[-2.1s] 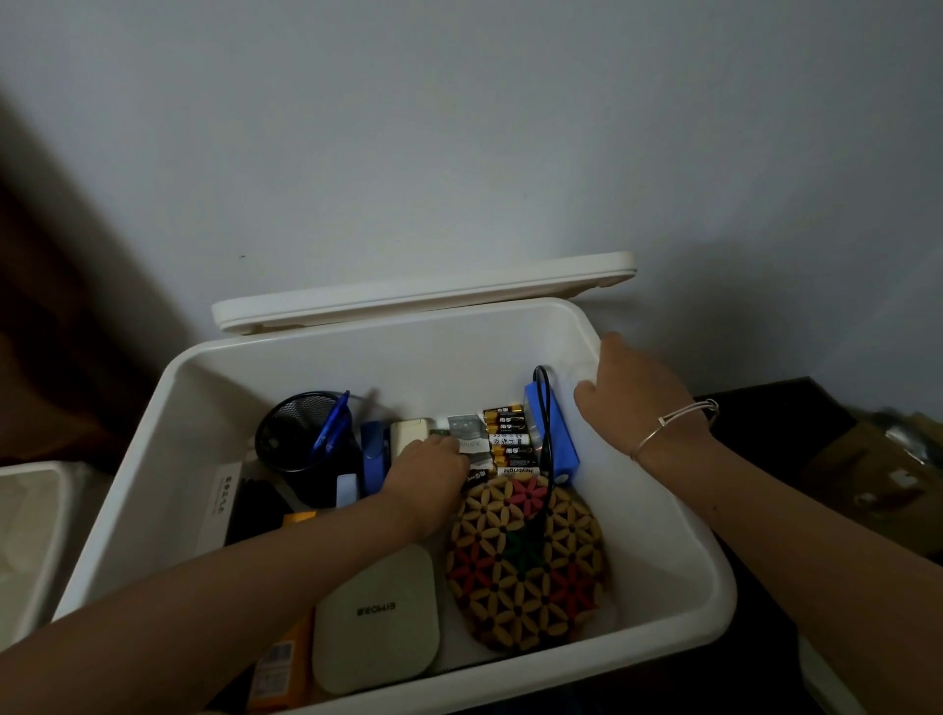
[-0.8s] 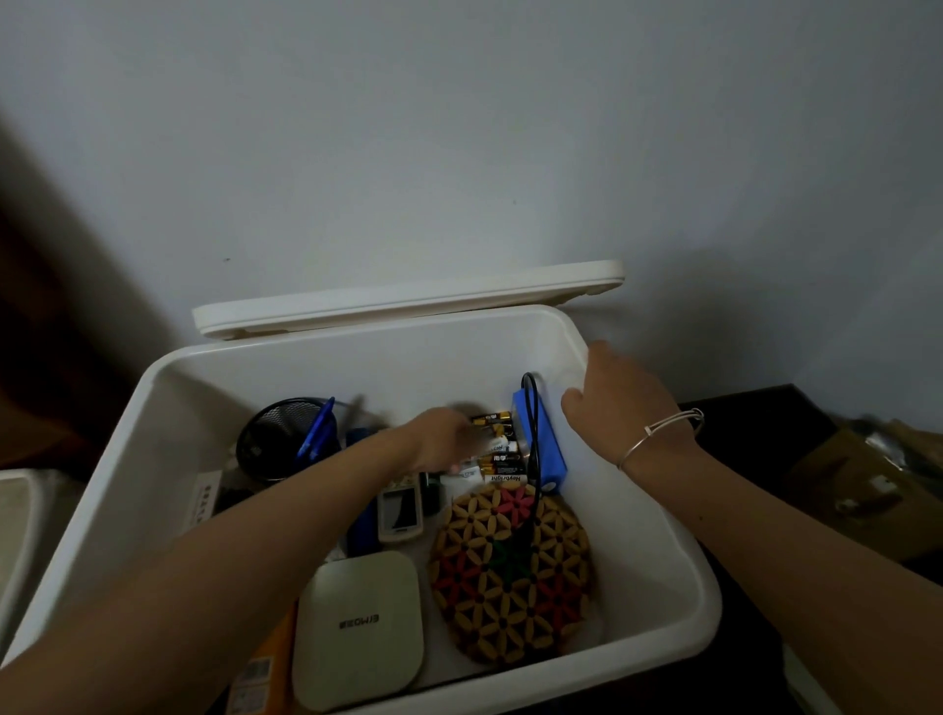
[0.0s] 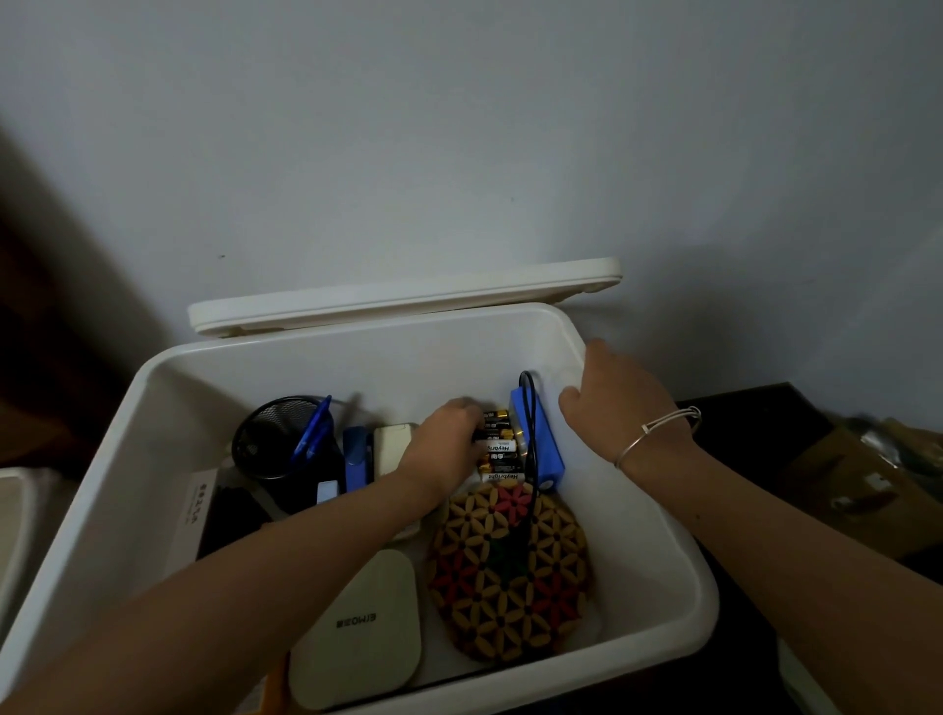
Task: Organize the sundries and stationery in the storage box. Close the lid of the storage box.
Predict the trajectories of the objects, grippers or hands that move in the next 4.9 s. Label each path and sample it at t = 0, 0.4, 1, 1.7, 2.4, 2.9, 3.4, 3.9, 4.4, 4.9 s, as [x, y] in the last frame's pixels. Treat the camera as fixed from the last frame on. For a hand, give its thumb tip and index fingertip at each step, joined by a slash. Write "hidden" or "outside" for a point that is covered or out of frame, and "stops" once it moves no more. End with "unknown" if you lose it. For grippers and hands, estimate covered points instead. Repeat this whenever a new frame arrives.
white plastic box lid with handle: [405, 296] [405, 296] [405, 296] [405, 296] [405, 296] [405, 296] [405, 296] [428, 291] [427, 281] [292, 284]
small dark green packet: [429, 495] [429, 495] hidden hidden [424, 447] [426, 460] stops
left hand: [484, 437]/[485, 422] [449, 436]/[466, 418] [452, 479]/[455, 448] [440, 453]/[460, 423] [439, 491]/[434, 456] [439, 474]/[445, 432] [212, 378]/[205, 332] [193, 270]/[224, 317] [191, 296]/[190, 305] outside
right hand: [561, 376]/[580, 364] [564, 376]/[582, 362] [562, 377]/[581, 360] [562, 377]/[580, 362] [562, 377]/[579, 360] [562, 377]/[580, 362] [553, 366]/[583, 365] [629, 221]/[649, 254] [623, 238]/[614, 246] [796, 325]/[768, 230]

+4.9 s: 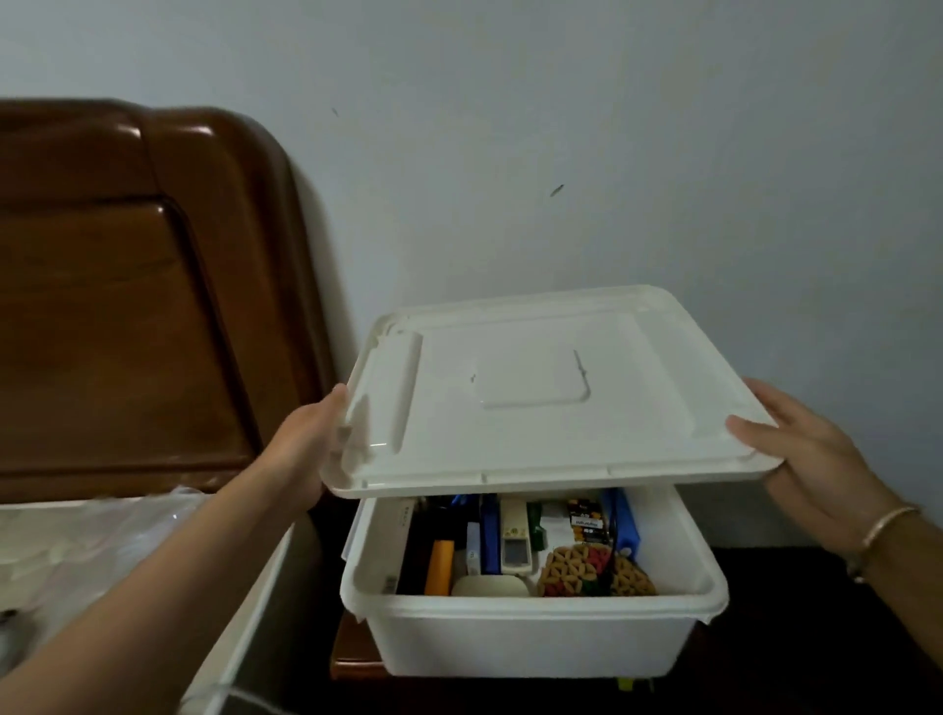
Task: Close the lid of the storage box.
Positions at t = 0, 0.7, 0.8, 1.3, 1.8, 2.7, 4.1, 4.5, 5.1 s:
white plastic box lid with handle: [538, 386] [503, 476] [503, 458] [503, 359] [527, 434] [524, 509] stops
white plastic storage box: [530, 590] [530, 590] [530, 590] [530, 590] [530, 590] [530, 590] [530, 590] [530, 590] [518, 642]
left hand: [352, 386]/[374, 412] [256, 447]/[301, 467] [244, 423]/[293, 448] [156, 280]/[292, 347] [303, 420]/[298, 435] [377, 502]/[383, 494] [363, 485]/[365, 481] [384, 477]/[371, 486] [373, 481]/[370, 504]
right hand: [725, 420]/[719, 382] [740, 427]/[723, 432] [741, 411]/[720, 413] [846, 244]/[741, 318] [740, 409]/[734, 414] [690, 525]/[666, 490] [638, 481]/[679, 503] [652, 476]/[681, 495] [660, 481]/[681, 487]

